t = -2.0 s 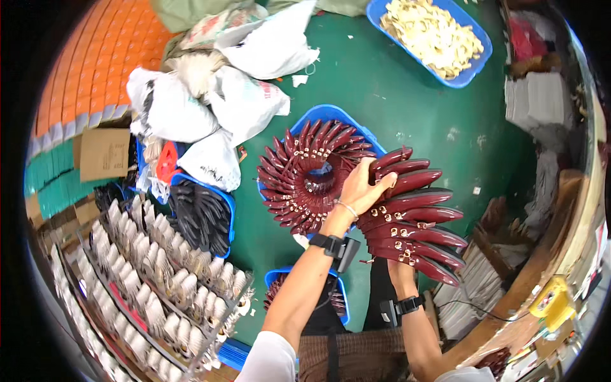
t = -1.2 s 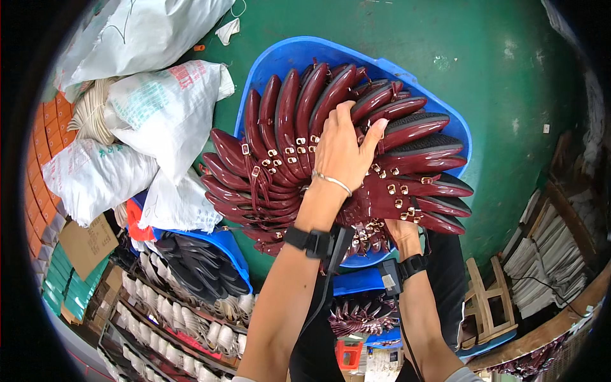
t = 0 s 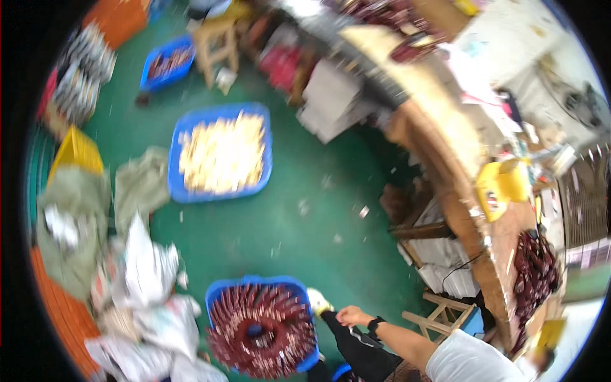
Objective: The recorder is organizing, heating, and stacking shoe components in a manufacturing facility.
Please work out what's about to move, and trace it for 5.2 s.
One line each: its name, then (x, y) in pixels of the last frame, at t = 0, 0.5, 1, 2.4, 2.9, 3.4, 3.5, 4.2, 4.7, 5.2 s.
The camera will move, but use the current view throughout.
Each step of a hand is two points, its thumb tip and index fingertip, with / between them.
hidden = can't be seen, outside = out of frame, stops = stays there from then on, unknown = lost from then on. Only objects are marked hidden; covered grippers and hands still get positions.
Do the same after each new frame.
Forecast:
small stack of burgundy buckled shoes: (416, 46) (416, 46) (416, 46) (418, 70) (451, 126) (467, 83) stops
burgundy patent shoe: hidden hidden hidden (418, 27) (418, 27) (415, 35) (415, 36) (376, 37) stops
burgundy patent shoe: hidden hidden hidden hidden hidden hidden hidden (422, 14) (414, 70) (443, 28)
burgundy patent shoe: hidden hidden hidden hidden hidden (393, 23) (393, 23) (393, 33) (405, 26) (411, 3)
left hand: (321, 360)/(312, 350) (299, 355)/(289, 345) (332, 313)/(324, 314) (302, 55)/(298, 62) (402, 33)/(398, 40) (404, 40)/(407, 47) (402, 41)/(406, 46) (377, 35)/(372, 36) (394, 22)/(389, 24) outside
right hand: (339, 319)/(337, 320) (412, 324)/(406, 323) (412, 251)/(407, 250) (412, 77)/(413, 78) (437, 128)/(438, 135) (462, 85)/(475, 89) (462, 62)/(466, 61) (424, 16)/(424, 10) (419, 72)/(421, 77) (422, 13)/(424, 17)

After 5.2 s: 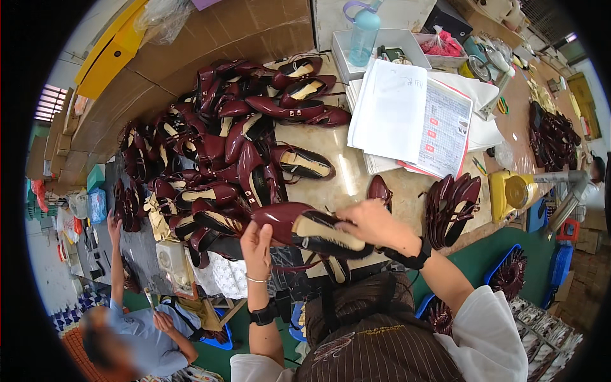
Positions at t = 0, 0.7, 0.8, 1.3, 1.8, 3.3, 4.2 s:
burgundy patent shoe: (310, 229) (380, 217) (380, 217) (379, 242) hidden hidden hidden
burgundy patent shoe: (304, 162) (300, 167) (300, 169) (389, 185) (383, 216) hidden hidden
burgundy patent shoe: (254, 176) (254, 176) (254, 176) (254, 176) (252, 180) (382, 208) hidden
burgundy patent shoe: hidden hidden hidden hidden hidden (247, 208) (371, 191)
burgundy patent shoe: hidden hidden hidden hidden hidden (270, 195) (293, 266)
left hand: (264, 224)/(268, 218) (306, 179)/(305, 178) (305, 182)/(305, 179) (325, 225)/(323, 213) (257, 204)/(241, 195) (258, 213)/(246, 215) (284, 292)/(280, 273)
right hand: (342, 223)/(341, 212) (390, 235)/(395, 227) (390, 232)/(396, 224) (398, 206)/(401, 204) (390, 233)/(402, 220) (321, 224)/(320, 221) (393, 225)/(392, 218)

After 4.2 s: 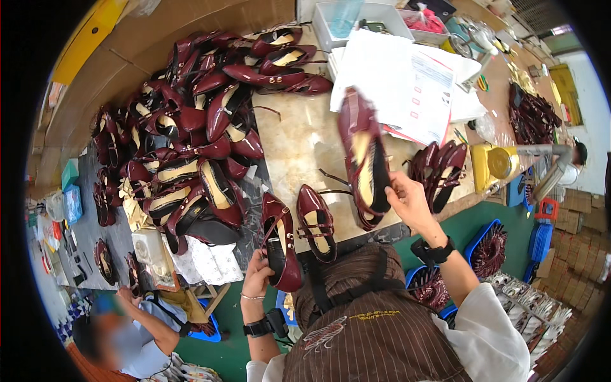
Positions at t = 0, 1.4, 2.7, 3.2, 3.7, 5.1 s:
burgundy patent shoe: (281, 241) (390, 184) hidden hidden hidden hidden
burgundy patent shoe: (225, 110) (232, 100) (396, 180) (386, 181) hidden hidden
burgundy patent shoe: (244, 139) (244, 139) (240, 128) (274, 137) (421, 164) (405, 173)
left hand: (272, 270)/(267, 249) (239, 120)/(229, 105) (258, 166)/(251, 130) (280, 150)/(270, 118) (435, 201)/(416, 155) (260, 102)/(262, 104)
right hand: (387, 190)/(386, 183) (398, 201)/(406, 190) (405, 201)/(409, 201) (399, 201)/(403, 195) (405, 213)/(420, 192) (421, 152)/(416, 133)

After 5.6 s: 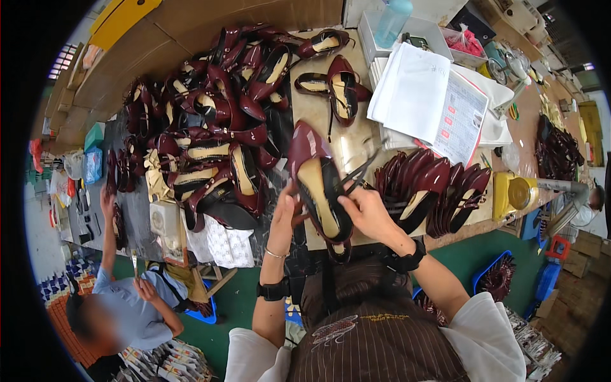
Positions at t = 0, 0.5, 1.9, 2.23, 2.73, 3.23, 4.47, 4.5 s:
burgundy patent shoe: (320, 183) (377, 186) (317, 179) hidden hidden hidden hidden hidden
burgundy patent shoe: (342, 89) (342, 89) (353, 87) (335, 140) (327, 190) (323, 188) hidden hidden
burgundy patent shoe: (317, 85) (317, 85) (317, 85) (317, 85) (317, 85) (305, 70) (306, 173) (306, 173)
left hand: (292, 197)/(295, 188) (349, 241)/(352, 221) (327, 208)/(307, 183) (337, 243)/(341, 236) (320, 209)/(298, 195) (314, 204)/(297, 192) (229, 117)/(218, 113) (228, 114)/(221, 113)
right hand: (343, 199)/(345, 195) (375, 213)/(374, 207) (346, 99)/(350, 99) (310, 198)/(316, 194) (305, 108)/(309, 100) (309, 81)/(319, 81) (251, 111)/(245, 108) (246, 119)/(241, 114)

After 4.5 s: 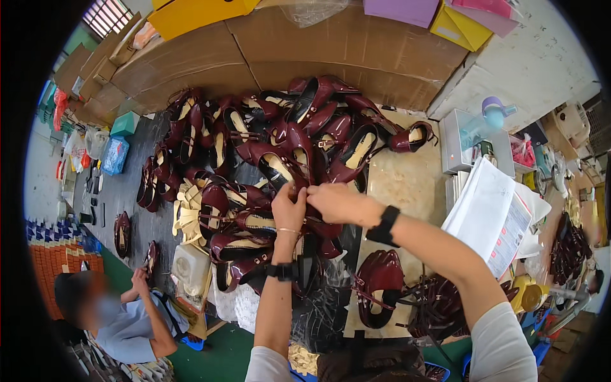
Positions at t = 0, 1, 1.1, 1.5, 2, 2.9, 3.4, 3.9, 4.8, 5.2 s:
burgundy patent shoe: (301, 155) (378, 282) (374, 284) (372, 286) (369, 288) (369, 288) (369, 288) (369, 288) hidden hidden
burgundy patent shoe: (279, 170) (289, 257) (294, 264) (392, 297) (485, 324) (460, 295) hidden hidden hidden hidden
stack of burgundy shoes with loose straps: hidden hidden hidden hidden (457, 309) (446, 294) (472, 366) outside (517, 355) (521, 350)
left hand: (304, 191)/(294, 185) (313, 305)/(307, 304) (321, 315)/(315, 315) (385, 353)/(383, 354) (409, 338)/(412, 323) (413, 303)/(408, 297) outside/(458, 351) outside/(485, 371) (511, 358)/(511, 344) (512, 360)/(512, 346)
right hand: (327, 208)/(321, 199) (384, 330)/(383, 325) (382, 330)/(381, 325) (392, 355)/(399, 328) (470, 333)/(475, 327) (437, 326)/(441, 313) (462, 376)/(456, 366) outside (508, 362)/(506, 356) (512, 358)/(510, 353)

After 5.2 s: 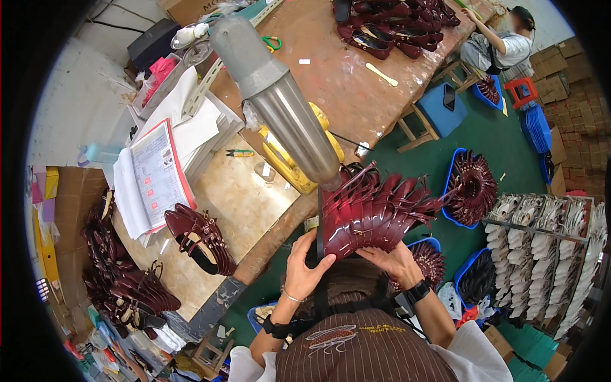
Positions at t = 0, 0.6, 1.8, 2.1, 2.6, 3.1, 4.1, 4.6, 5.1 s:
stack of burgundy shoes with loose straps: (372, 215) (353, 219) (307, 241) (312, 242) (366, 215) (360, 215) (416, 225) (452, 261) (435, 248)
left hand: (334, 257)/(317, 233) (306, 267)/(305, 255) (282, 295)/(279, 297) (290, 299)/(282, 298) (323, 256)/(315, 251) (313, 248)/(307, 242) (392, 215)/(391, 210) (449, 252)/(443, 249) (428, 251)/(427, 242)
right hand: (384, 228)/(366, 227) (372, 231)/(356, 230) (338, 250)/(321, 250) (341, 270)/(330, 261) (383, 230)/(367, 229) (377, 227)/(361, 225) (419, 273)/(420, 261) (447, 285)/(447, 279) (437, 265)/(436, 261)

